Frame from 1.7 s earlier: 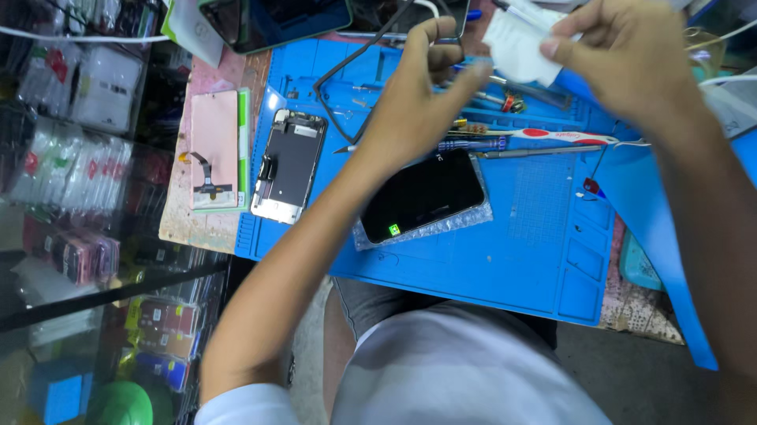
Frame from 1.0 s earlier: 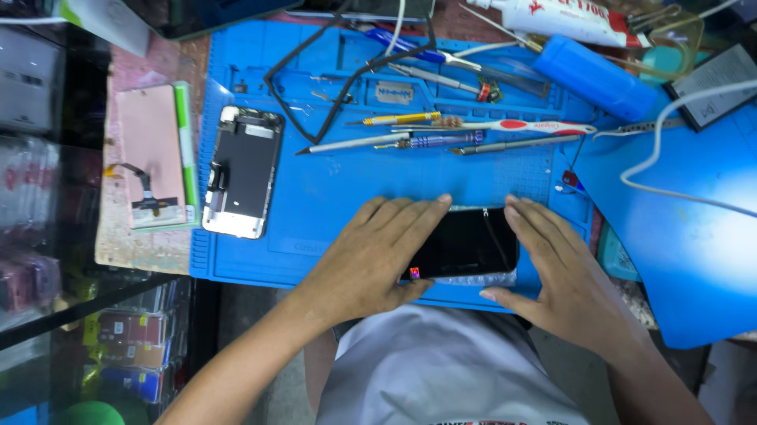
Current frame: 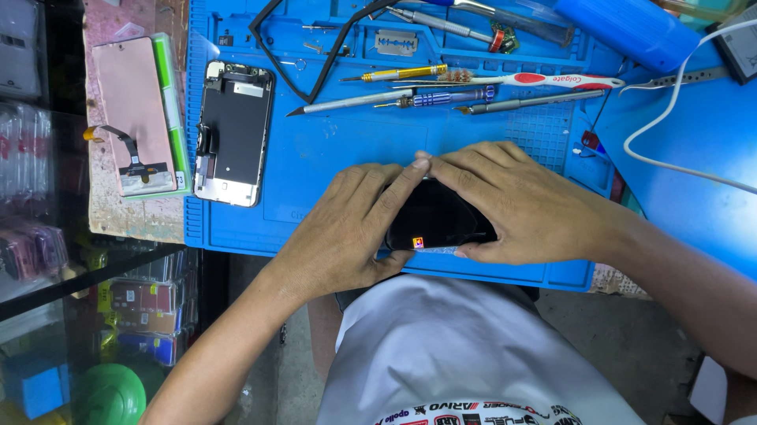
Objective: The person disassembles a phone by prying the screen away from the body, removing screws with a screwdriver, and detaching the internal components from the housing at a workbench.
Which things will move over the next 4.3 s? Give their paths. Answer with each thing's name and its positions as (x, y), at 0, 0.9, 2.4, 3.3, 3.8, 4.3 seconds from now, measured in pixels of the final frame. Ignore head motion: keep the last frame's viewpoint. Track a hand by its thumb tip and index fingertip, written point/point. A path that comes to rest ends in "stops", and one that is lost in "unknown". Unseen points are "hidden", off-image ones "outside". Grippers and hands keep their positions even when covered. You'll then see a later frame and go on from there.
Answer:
black-screen smartphone: (450, 213) (438, 218) (412, 170) stops
left hand: (406, 257)/(420, 160) (393, 271)/(421, 156) (348, 141)/(431, 117) (351, 142)/(443, 129) stops
right hand: (453, 258)/(428, 158) (493, 256)/(489, 158) (423, 288)/(431, 232) (437, 268)/(448, 214) (444, 254)/(486, 175) (433, 272)/(448, 209)

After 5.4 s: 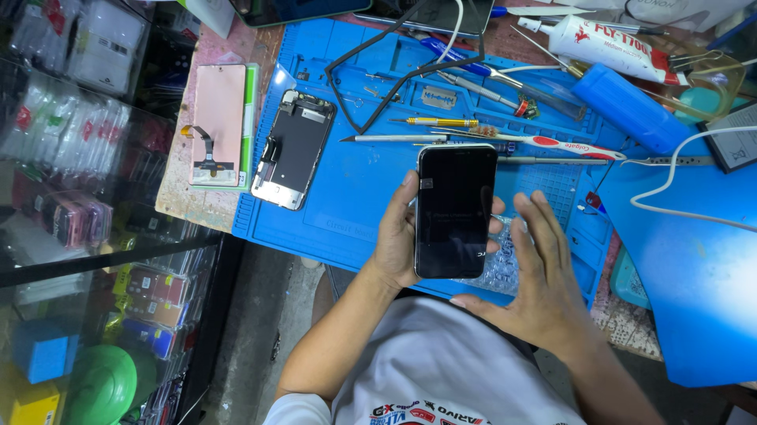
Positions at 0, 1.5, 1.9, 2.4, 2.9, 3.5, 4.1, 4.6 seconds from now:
right hand: (454, 297)/(517, 217) (452, 290)/(470, 223) (450, 294)/(480, 215) (445, 294)/(459, 226) (453, 281)/(479, 212) (439, 299)/(455, 231) (443, 295)/(465, 220) (444, 291)/(479, 214)

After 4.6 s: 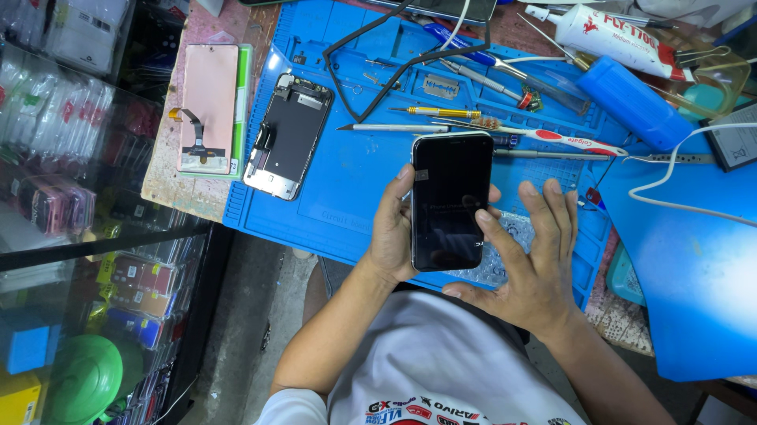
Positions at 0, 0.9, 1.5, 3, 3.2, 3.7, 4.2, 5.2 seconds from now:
black-screen smartphone: (451, 202) (446, 192) (443, 201) (435, 199) (434, 199) (432, 198) (431, 206) (439, 214)
left hand: (403, 164)/(476, 168) (391, 171)/(465, 157) (389, 176)/(460, 159) (377, 167)/(460, 155) (379, 168)/(459, 153) (378, 166)/(455, 153) (379, 174)/(457, 158) (389, 184)/(465, 172)
right hand: (443, 290)/(482, 213) (435, 274)/(492, 180) (463, 284)/(489, 195) (443, 304)/(475, 250) (441, 309)/(459, 263) (449, 318)/(472, 261) (445, 322)/(468, 257) (410, 297)/(431, 214)

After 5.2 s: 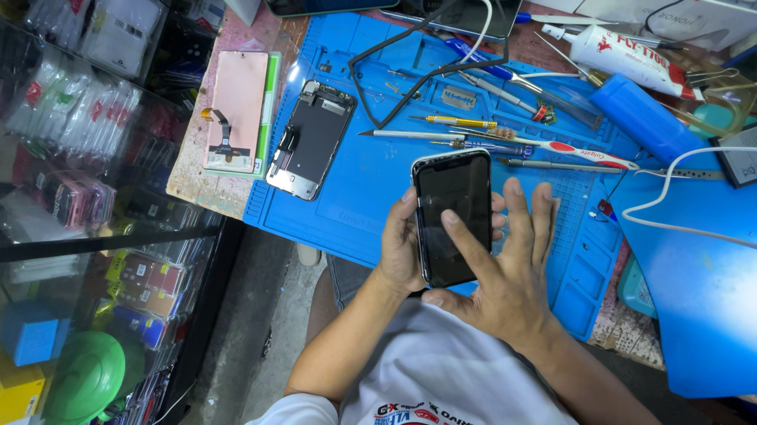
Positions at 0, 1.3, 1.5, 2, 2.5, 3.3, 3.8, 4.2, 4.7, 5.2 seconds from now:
right hand: (424, 297)/(449, 217) (430, 304)/(449, 236) (435, 305)/(457, 236) (429, 317)/(447, 252) (448, 302)/(486, 229) (451, 312)/(472, 257) (437, 303)/(477, 233) (434, 305)/(470, 234) (445, 309)/(483, 246) (444, 324)/(461, 277)

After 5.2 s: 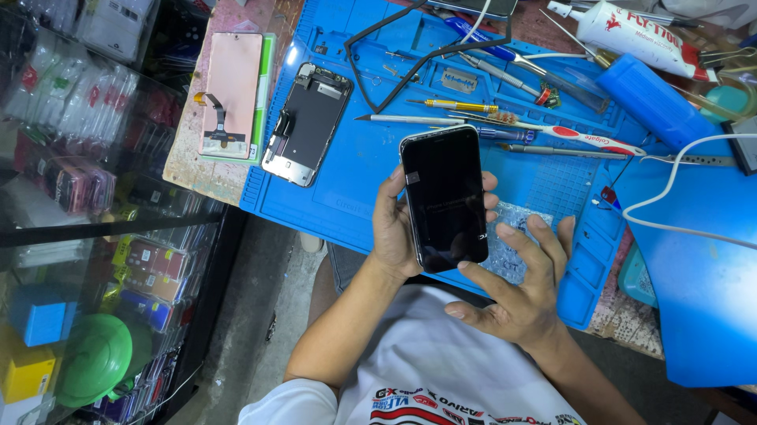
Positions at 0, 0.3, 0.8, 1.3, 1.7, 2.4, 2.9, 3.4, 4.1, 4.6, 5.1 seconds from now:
black-screen smartphone: (445, 199) (445, 200) (445, 201) (444, 199) (452, 203) (441, 184) (438, 195) (470, 215) (474, 223) (466, 228) (463, 228)
left hand: (397, 166)/(471, 155) (399, 167)/(473, 156) (397, 168)/(472, 158) (397, 169)/(472, 158) (401, 167)/(482, 158) (385, 168)/(456, 133) (377, 180)/(452, 141) (392, 242)/(405, 175) (421, 264)/(437, 182) (420, 265)/(434, 184) (419, 266)/(428, 182)
right hand: (444, 313)/(462, 266) (445, 309)/(464, 261) (449, 312)/(468, 266) (445, 290)/(477, 222) (435, 268)/(458, 195) (440, 264)/(501, 209) (435, 269)/(489, 217) (510, 270)/(523, 206) (524, 276)/(551, 193) (472, 274)/(457, 169) (464, 272)/(436, 167)

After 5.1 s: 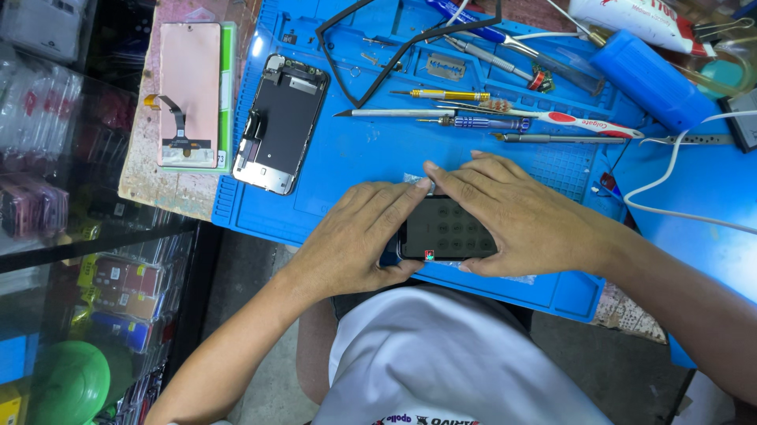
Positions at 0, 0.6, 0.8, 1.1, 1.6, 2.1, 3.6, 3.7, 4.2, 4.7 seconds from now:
black-screen smartphone: (461, 228) (457, 228) (457, 227) (456, 228) (455, 227) (454, 228) (451, 229) (451, 229) (449, 230) (445, 229)
left hand: (417, 269)/(424, 182) (417, 268)/(416, 178) (417, 269)/(414, 175) (416, 269)/(412, 178) (416, 264)/(428, 188) (418, 260)/(416, 180) (417, 260)/(413, 180) (417, 260)/(413, 180) (419, 264)/(407, 179) (416, 265)/(409, 175)
right hand: (464, 271)/(430, 163) (464, 270)/(420, 158) (465, 270)/(419, 158) (463, 271)/(421, 164) (461, 268)/(419, 161) (462, 270)/(418, 159) (458, 269)/(417, 165) (457, 271)/(417, 167) (445, 319)/(420, 248) (451, 293)/(433, 201)

